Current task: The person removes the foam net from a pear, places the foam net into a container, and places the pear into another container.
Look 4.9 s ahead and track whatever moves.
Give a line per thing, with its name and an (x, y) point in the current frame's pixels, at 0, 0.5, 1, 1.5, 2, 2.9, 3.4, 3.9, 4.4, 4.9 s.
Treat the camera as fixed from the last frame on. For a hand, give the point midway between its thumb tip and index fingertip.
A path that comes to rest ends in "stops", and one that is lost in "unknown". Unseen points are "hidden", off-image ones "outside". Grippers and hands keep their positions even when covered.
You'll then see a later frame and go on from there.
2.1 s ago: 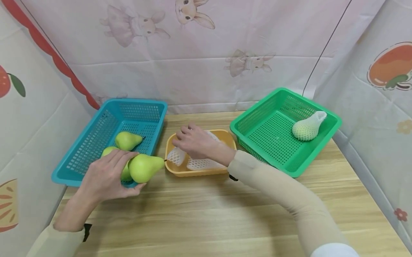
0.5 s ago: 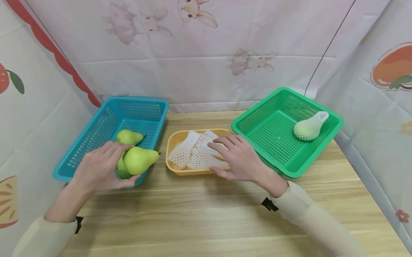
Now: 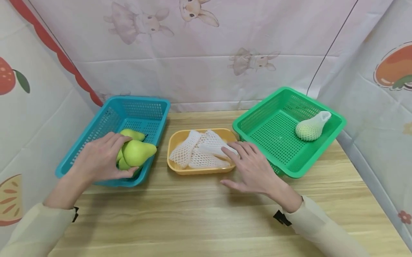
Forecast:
green pear: (138, 153) (132, 145) (133, 141) (134, 142) (139, 145) (141, 147) (142, 148) (139, 148) stops
left hand: (131, 153) (128, 146) (130, 143) (131, 145) (136, 147) (138, 147) (138, 149) (136, 145) (143, 146) (161, 155)
right hand: (218, 165) (228, 171) (234, 174) (236, 174) (236, 175) (236, 175) (236, 175) (244, 175) (262, 172) (277, 164)

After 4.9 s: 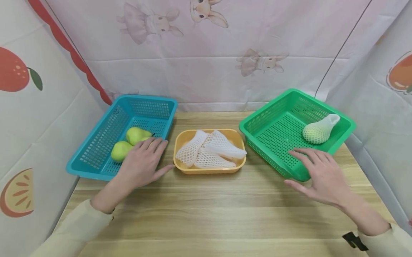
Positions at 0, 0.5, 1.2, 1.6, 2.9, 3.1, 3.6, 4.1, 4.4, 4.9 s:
green pear: (317, 132) (317, 132) (317, 132) (317, 132) (317, 132) (317, 132) (315, 132) (311, 131) (310, 131) (307, 131)
white foam net: (321, 129) (321, 129) (321, 129) (321, 129) (321, 129) (321, 129) (318, 129) (315, 128) (312, 127) (308, 127)
left hand: (168, 154) (177, 164) (184, 173) (185, 175) (186, 174) (185, 174) (184, 174) stops
right hand: (284, 166) (298, 159) (319, 142) (329, 132) (331, 121) (332, 122) (326, 123) (319, 124) (314, 123) (308, 126)

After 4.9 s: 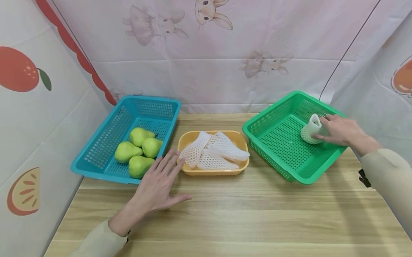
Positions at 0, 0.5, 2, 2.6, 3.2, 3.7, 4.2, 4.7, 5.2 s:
green pear: (312, 133) (309, 133) (310, 133) (310, 128) (306, 129) (300, 133) (293, 142) (281, 152) (263, 168)
white foam net: (312, 130) (309, 130) (302, 131) (301, 128) (296, 130) (291, 134) (284, 144) (273, 154) (257, 171)
right hand: (313, 129) (308, 131) (306, 135) (308, 131) (303, 133) (298, 136) (291, 145) (276, 154) (258, 171)

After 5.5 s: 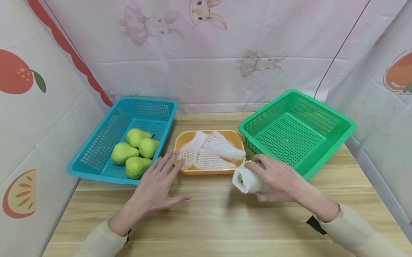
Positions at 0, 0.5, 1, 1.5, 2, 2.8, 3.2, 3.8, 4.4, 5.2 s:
green pear: (253, 177) (243, 192) (240, 196) (239, 197) (236, 197) (234, 184) (233, 179) (229, 177) (225, 176) (220, 176)
white foam net: (248, 178) (239, 191) (236, 196) (232, 196) (230, 197) (228, 184) (226, 179) (223, 178) stops
left hand: (185, 177) (184, 177) (184, 178) (184, 179) (186, 179) (196, 179) (201, 179) (206, 180) (213, 174) (218, 176)
right hand: (248, 179) (239, 191) (237, 195) (233, 197) (232, 195) (230, 183) (228, 179) (223, 176) (219, 175) (219, 173)

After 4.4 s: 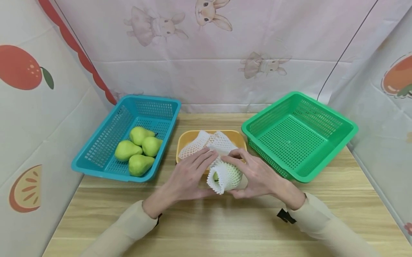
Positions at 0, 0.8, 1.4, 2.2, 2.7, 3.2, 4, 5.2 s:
green pear: (228, 176) (223, 176) (222, 177) (220, 181) (219, 181) (220, 177) (221, 178) (221, 174)

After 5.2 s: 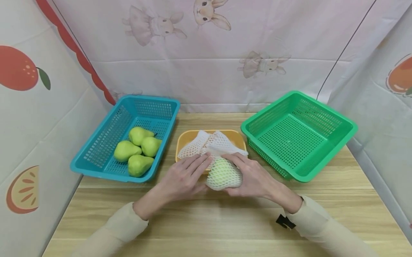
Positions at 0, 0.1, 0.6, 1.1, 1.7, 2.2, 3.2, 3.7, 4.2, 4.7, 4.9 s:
green pear: (221, 173) (221, 173) (221, 178) (219, 178) (216, 177) (215, 179) (210, 179) (203, 177) (190, 175) (179, 174) (176, 174)
white foam net: (224, 175) (224, 175) (224, 179) (223, 179) (221, 179) (220, 181) (220, 180) (220, 177) (223, 171) (225, 161) (224, 157)
left hand: (208, 172) (206, 171) (203, 172) (205, 175) (207, 176) (209, 180) (205, 179) (197, 178) (181, 176) (170, 174) (168, 173)
right hand: (220, 173) (220, 173) (220, 177) (219, 178) (218, 178) (216, 180) (219, 178) (221, 176) (223, 170) (226, 161) (226, 159)

